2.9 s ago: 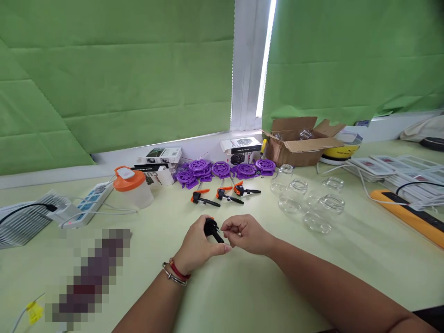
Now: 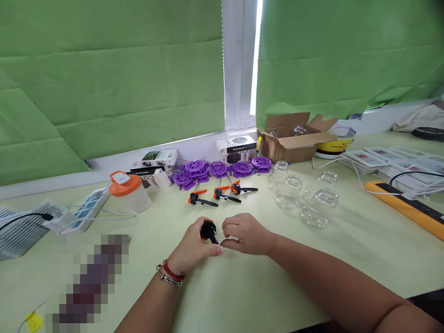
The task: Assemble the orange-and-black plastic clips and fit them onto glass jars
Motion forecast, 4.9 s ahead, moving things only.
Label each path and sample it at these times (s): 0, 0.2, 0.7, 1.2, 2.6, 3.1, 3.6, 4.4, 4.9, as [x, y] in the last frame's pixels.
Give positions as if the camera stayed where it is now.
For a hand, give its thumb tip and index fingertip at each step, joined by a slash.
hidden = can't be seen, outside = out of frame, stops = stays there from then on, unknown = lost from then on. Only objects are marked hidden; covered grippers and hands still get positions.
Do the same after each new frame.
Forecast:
orange-and-black spray pump clip: [210, 232] [209, 232] [210, 232] [211, 232] [212, 228] [207, 216] [182, 209] [184, 203] [182, 205]
left hand: [224, 248]/[216, 227] [224, 249]/[216, 228] [225, 249]/[216, 228] [226, 250]/[216, 229] [227, 248]/[209, 216] [206, 220]/[199, 207] [183, 209]/[176, 202] [179, 201]/[173, 196] [171, 206]/[165, 205]
right hand: [221, 243]/[222, 237] [223, 245]/[220, 237] [226, 247]/[224, 240] [226, 247]/[223, 239] [217, 235]/[222, 252] [222, 231]/[225, 239] [218, 224]/[217, 214] [227, 223]/[229, 224] [250, 193]/[243, 188]

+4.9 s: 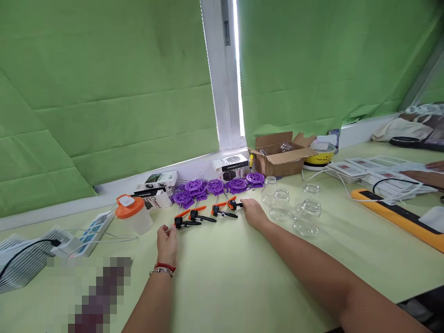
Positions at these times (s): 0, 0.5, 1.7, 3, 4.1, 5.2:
orange-and-black spray pump clip: [235, 204] [235, 203] [214, 253] [207, 248] [213, 245] [213, 246]
clear glass jar: [307, 218] [307, 218] [307, 215] [233, 245] [238, 242] [234, 244]
left hand: [172, 225]/[166, 224] [170, 225]/[168, 227] [217, 240]/[212, 243] [204, 232]/[203, 238] [218, 249]/[217, 241] [208, 232]/[212, 244]
right hand: [246, 208]/[239, 203] [245, 208]/[241, 207] [300, 226]/[315, 217] [246, 255]/[230, 231] [244, 259]/[232, 230] [240, 263]/[232, 226]

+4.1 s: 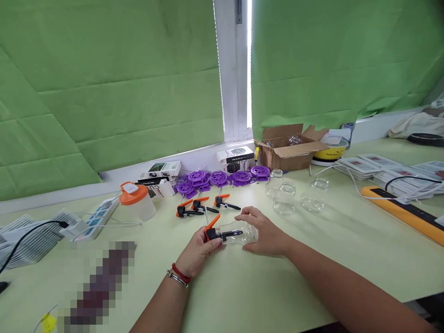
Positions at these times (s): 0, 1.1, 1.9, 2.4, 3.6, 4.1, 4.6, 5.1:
left hand: [220, 239]/[219, 231] [211, 221]/[214, 233] [210, 222]/[217, 229] unknown
right hand: [246, 249]/[235, 221] [241, 252]/[235, 217] [247, 250]/[237, 220] [246, 250]/[236, 220] [247, 240]/[241, 215] [246, 217]/[241, 226] [244, 219]/[242, 231] [247, 235]/[239, 215]

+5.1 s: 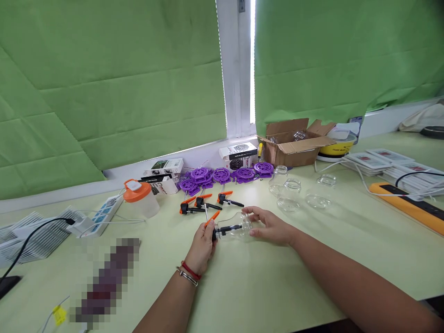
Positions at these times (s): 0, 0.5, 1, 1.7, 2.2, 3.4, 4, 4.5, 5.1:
right hand: [251, 233]/[243, 212] [250, 223]/[243, 209] [249, 211]/[243, 223] [249, 210]/[246, 224] [247, 222]/[242, 217] [246, 220]/[242, 223] [245, 213]/[247, 224] [246, 212]/[246, 225] [242, 244]/[232, 216]

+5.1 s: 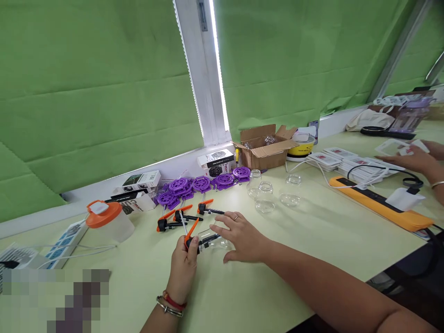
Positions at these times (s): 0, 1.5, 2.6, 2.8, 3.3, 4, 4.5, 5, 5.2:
orange-and-black spray pump clip: [198, 243] [229, 183] stops
orange-and-black spray pump clip: [207, 209] [207, 210] [196, 250] [194, 247] [187, 245] [199, 253] [202, 251] [201, 246] [201, 247]
clear glass jar: [216, 239] [230, 197] stops
clear glass jar: [265, 198] [265, 198] [264, 199] [263, 198] [230, 227] [223, 242] [225, 241] [221, 237] [221, 238]
left hand: [198, 237]/[197, 246] [198, 241]/[191, 233] [189, 235]/[192, 241] [184, 233]/[190, 240] [177, 233]/[182, 240] [197, 237]/[201, 244] [197, 235]/[200, 244] [195, 230]/[197, 241] [194, 231]/[196, 242]
right hand: [223, 256]/[211, 228] [218, 217]/[217, 217] [255, 207]/[272, 191] [256, 208]/[267, 192] [248, 230]/[229, 217] [235, 248]/[218, 233] [231, 263]/[222, 226] [232, 254]/[218, 222] [232, 255]/[219, 223]

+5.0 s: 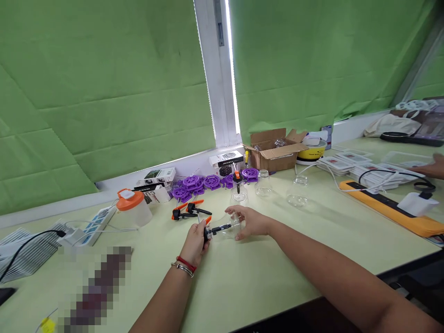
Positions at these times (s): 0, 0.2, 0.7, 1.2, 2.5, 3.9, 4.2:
right hand: [237, 240]/[226, 213] [237, 240]/[227, 214] [237, 234]/[234, 224] [239, 238]/[232, 213] [234, 217]/[229, 208] [234, 211]/[233, 224] [236, 210]/[229, 215]

